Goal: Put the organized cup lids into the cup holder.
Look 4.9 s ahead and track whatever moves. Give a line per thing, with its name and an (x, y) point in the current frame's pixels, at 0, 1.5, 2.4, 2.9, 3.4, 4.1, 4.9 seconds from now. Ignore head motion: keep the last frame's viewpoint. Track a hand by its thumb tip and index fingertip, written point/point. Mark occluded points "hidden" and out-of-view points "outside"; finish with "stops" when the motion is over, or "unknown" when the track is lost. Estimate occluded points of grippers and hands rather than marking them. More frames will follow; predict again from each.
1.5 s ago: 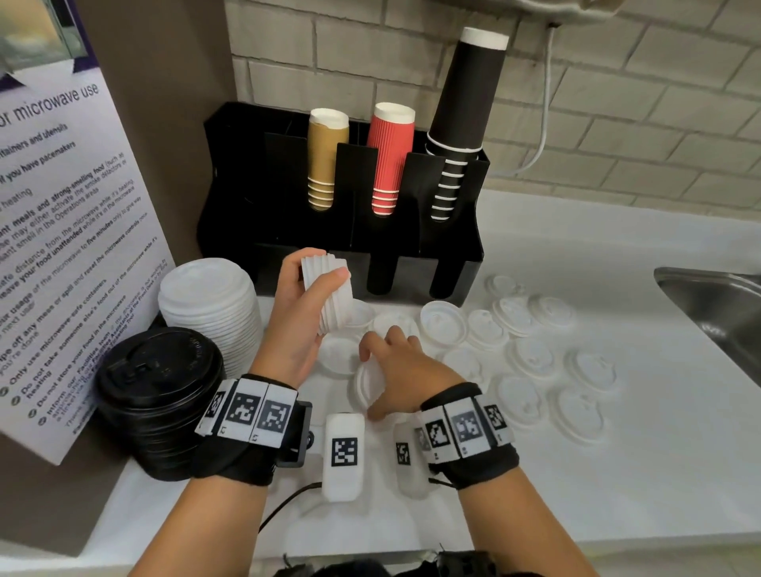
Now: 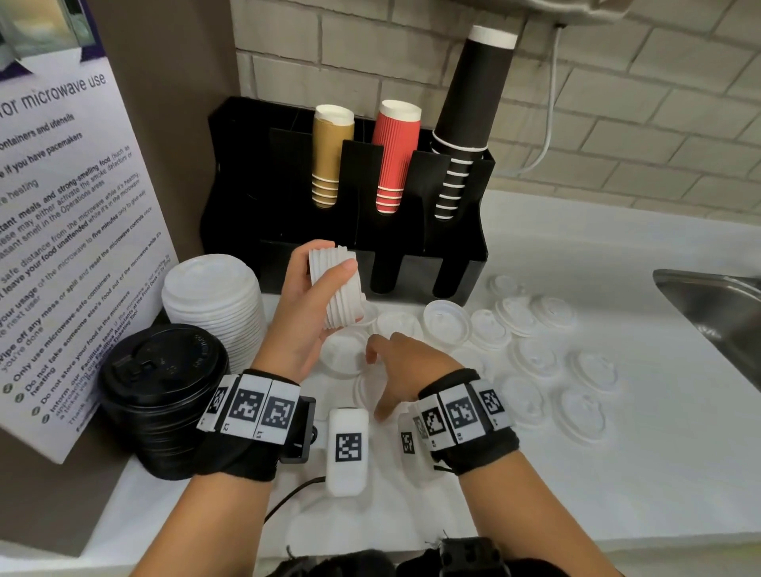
stack of small white lids: (335, 287) (323, 285) (353, 307) (352, 286) (360, 290) (320, 266) (335, 276)
white cup lid: (344, 353) (335, 348) (392, 319) (378, 286) (385, 290) hidden hidden
white cup lid: (364, 314) (364, 314) hidden hidden hidden hidden (369, 279)
left hand: (351, 264)/(337, 242) (335, 266)/(321, 239) (376, 285)/(367, 261) (365, 261)/(352, 237) (375, 269)/(362, 241) (329, 243)/(303, 222) (350, 253)/(320, 232)
right hand: (377, 419)/(367, 359) (347, 351)/(340, 366) (409, 293)/(396, 307) (374, 298)/(377, 251) (383, 302)/(383, 255) (369, 334)/(364, 321) (374, 271)/(364, 244)

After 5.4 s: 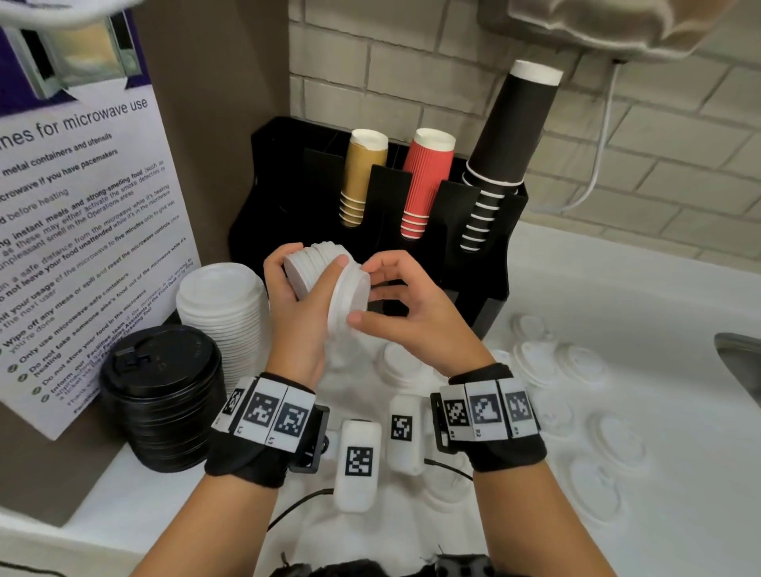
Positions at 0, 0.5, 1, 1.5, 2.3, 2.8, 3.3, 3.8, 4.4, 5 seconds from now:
stack of small white lids: (319, 281) (360, 294) (347, 287) (293, 259) (316, 280) (334, 287) (310, 268) (296, 260) (336, 282) (353, 302)
white cup lid: (348, 299) (391, 291) (376, 286) hidden hidden hidden hidden hidden hidden hidden
white cup lid: hidden hidden hidden hidden hidden hidden hidden hidden (390, 282) (387, 301)
left hand: (337, 259)/(302, 242) (367, 280)/(361, 245) (358, 272)/(343, 239) (299, 241)/(276, 216) (333, 266)/(306, 236) (344, 276)/(326, 242) (322, 256)/(295, 227) (307, 249)/(278, 218) (359, 273)/(327, 238) (367, 296)/(347, 256)
right hand: (350, 319)/(362, 274) (396, 301)/(387, 256) (377, 287)/(380, 246) (285, 343)/(296, 304) (387, 291)/(377, 259) (370, 295)/(363, 252) (379, 250)/(367, 243) (310, 365)/(299, 325) (387, 291)/(398, 254) (390, 309)/(391, 260)

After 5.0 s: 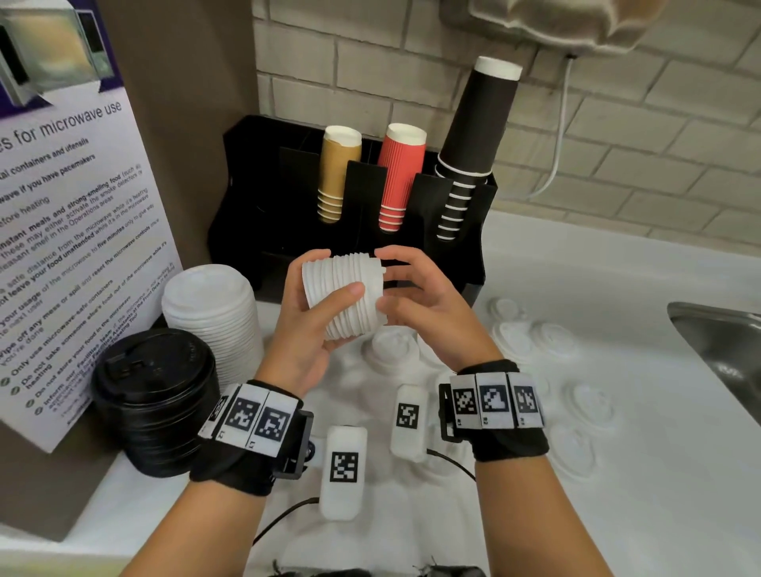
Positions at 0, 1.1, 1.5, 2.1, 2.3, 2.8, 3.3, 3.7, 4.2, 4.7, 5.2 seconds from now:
stack of small white lids: (342, 295) (326, 289) (346, 300) (356, 317) (373, 345) (370, 382) (362, 383) stops
white cup lid: (391, 347) (391, 347) (391, 347) (391, 347) (391, 347) (391, 347) (391, 347) (388, 350) (378, 324) (364, 364) (363, 368)
left hand: (355, 288)/(332, 251) (332, 283)/(311, 254) (352, 297)/(330, 262) (349, 296)/(355, 285) (354, 318)/(370, 327) (344, 367)/(354, 379) (352, 362)/(351, 343) (378, 393)/(354, 332) (365, 414)/(354, 349) stops
right hand: (378, 299)/(376, 253) (393, 305)/(399, 266) (387, 305)/(383, 264) (370, 334)/(392, 289) (371, 352)/(390, 315) (364, 397)/(379, 356) (402, 357)/(381, 334) (403, 379)/(370, 335) (382, 338)/(374, 301) (362, 389)/(343, 344) (375, 398)/(371, 351)

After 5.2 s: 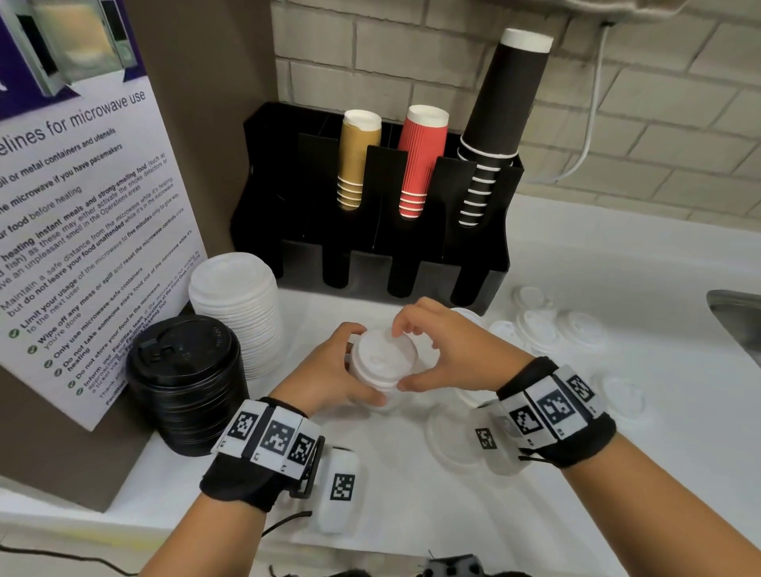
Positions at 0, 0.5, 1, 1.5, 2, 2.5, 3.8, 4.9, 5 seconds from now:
stack of small white lids: (380, 371) (387, 366) (400, 362) (400, 362) (402, 364) (408, 356) (403, 352) (409, 350) (410, 352)
white cup lid: (457, 438) (450, 434) (458, 359) (409, 345) (409, 350) hidden hidden hidden hidden
white cup lid: hidden hidden (446, 433) (446, 433) (446, 433) (444, 433) (458, 368) hidden hidden
white cup lid: (467, 320) (467, 320) (467, 320) (467, 320) (467, 320) (467, 320) (467, 320) (451, 321) (447, 320)
left hand: (383, 403)/(372, 334) (391, 390)/(383, 330) (410, 391)/(397, 330) (412, 390)/(399, 337) (415, 391)/(403, 337) (416, 390)/(400, 310) (416, 373)/(402, 311) (423, 376)/(413, 299) (423, 371)/(420, 307)
right hand: (396, 384)/(392, 338) (466, 468)/(423, 408) (455, 383)/(443, 327) (402, 371)/(384, 321) (404, 379)/(377, 326) (439, 440)/(434, 396) (465, 401)/(457, 343) (439, 346)/(463, 313) (434, 349)/(459, 313)

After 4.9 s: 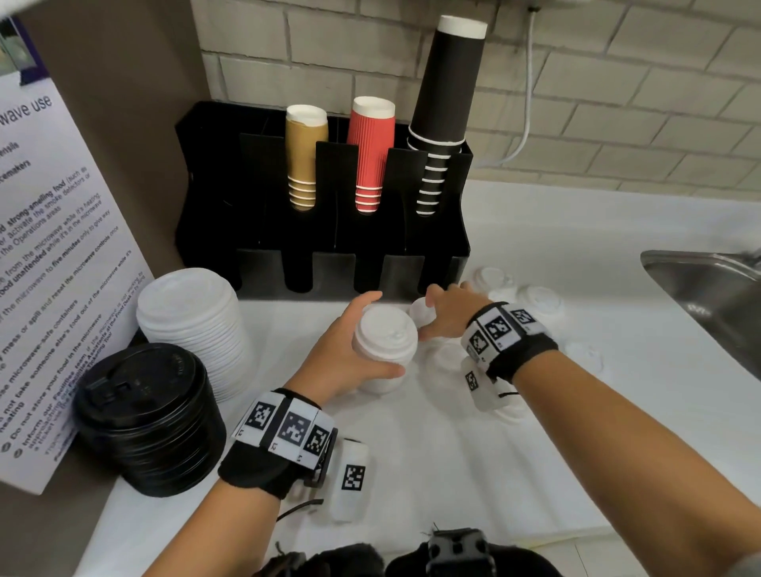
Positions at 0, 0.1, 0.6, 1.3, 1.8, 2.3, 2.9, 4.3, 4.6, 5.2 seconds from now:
stack of small white lids: (384, 346) (385, 348) (389, 342) (393, 344) (393, 341) (397, 341) (401, 342) (417, 339) stops
white cup lid: (423, 313) (420, 313) (430, 280) (397, 320) hidden hidden hidden hidden hidden hidden
white cup lid: (448, 356) (448, 356) (448, 356) (448, 356) (448, 356) (447, 365) (428, 307) hidden hidden hidden
white cup lid: (511, 404) (511, 404) hidden hidden hidden hidden hidden hidden (499, 393) (453, 312)
left hand: (401, 371)/(381, 295) (400, 365)/(389, 302) (403, 361)/(384, 297) (407, 358)/(385, 307) (406, 358)/(386, 294) (408, 355)/(395, 316) (421, 349)/(396, 314) (435, 344)/(419, 312) (435, 342)/(418, 309) (439, 344)/(409, 296)
right hand: (412, 337)/(431, 301) (407, 341)/(427, 302) (409, 296)/(452, 262) (389, 351)/(404, 318) (426, 304)/(420, 301) (439, 383)/(429, 347) (416, 313)/(417, 286) (518, 427)/(481, 375) (500, 414)/(468, 370) (434, 322)/(420, 285)

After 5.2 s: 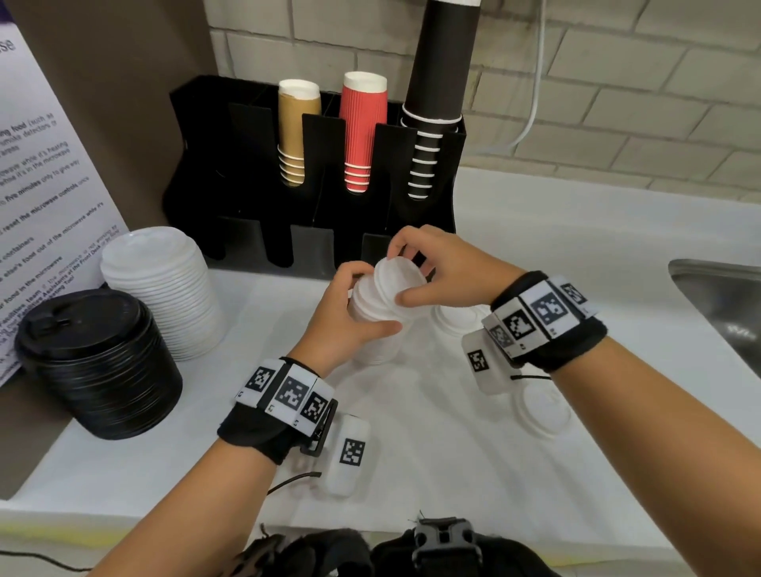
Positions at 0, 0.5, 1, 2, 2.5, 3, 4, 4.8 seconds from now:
white cup lid: (400, 283) (382, 291) hidden hidden hidden hidden hidden hidden
white cup lid: (458, 316) (458, 316) (458, 316) (412, 273) (387, 283) hidden hidden hidden
white cup lid: (488, 298) (488, 298) (488, 298) (488, 298) (488, 298) (488, 298) (477, 272) (390, 279)
left hand: (400, 323)/(377, 272) (401, 320)/(370, 264) (396, 322)/(374, 280) (401, 319)/(368, 258) (401, 319)/(362, 254) (402, 311)/(379, 274) (404, 311)/(381, 270) (402, 318)/(361, 234)
right hand: (395, 299)/(386, 260) (378, 308)/(365, 272) (435, 277)/(436, 274) (414, 285)/(404, 249) (390, 292)/(368, 264) (408, 265)/(415, 264) (471, 280)/(469, 253) (380, 293)/(377, 256)

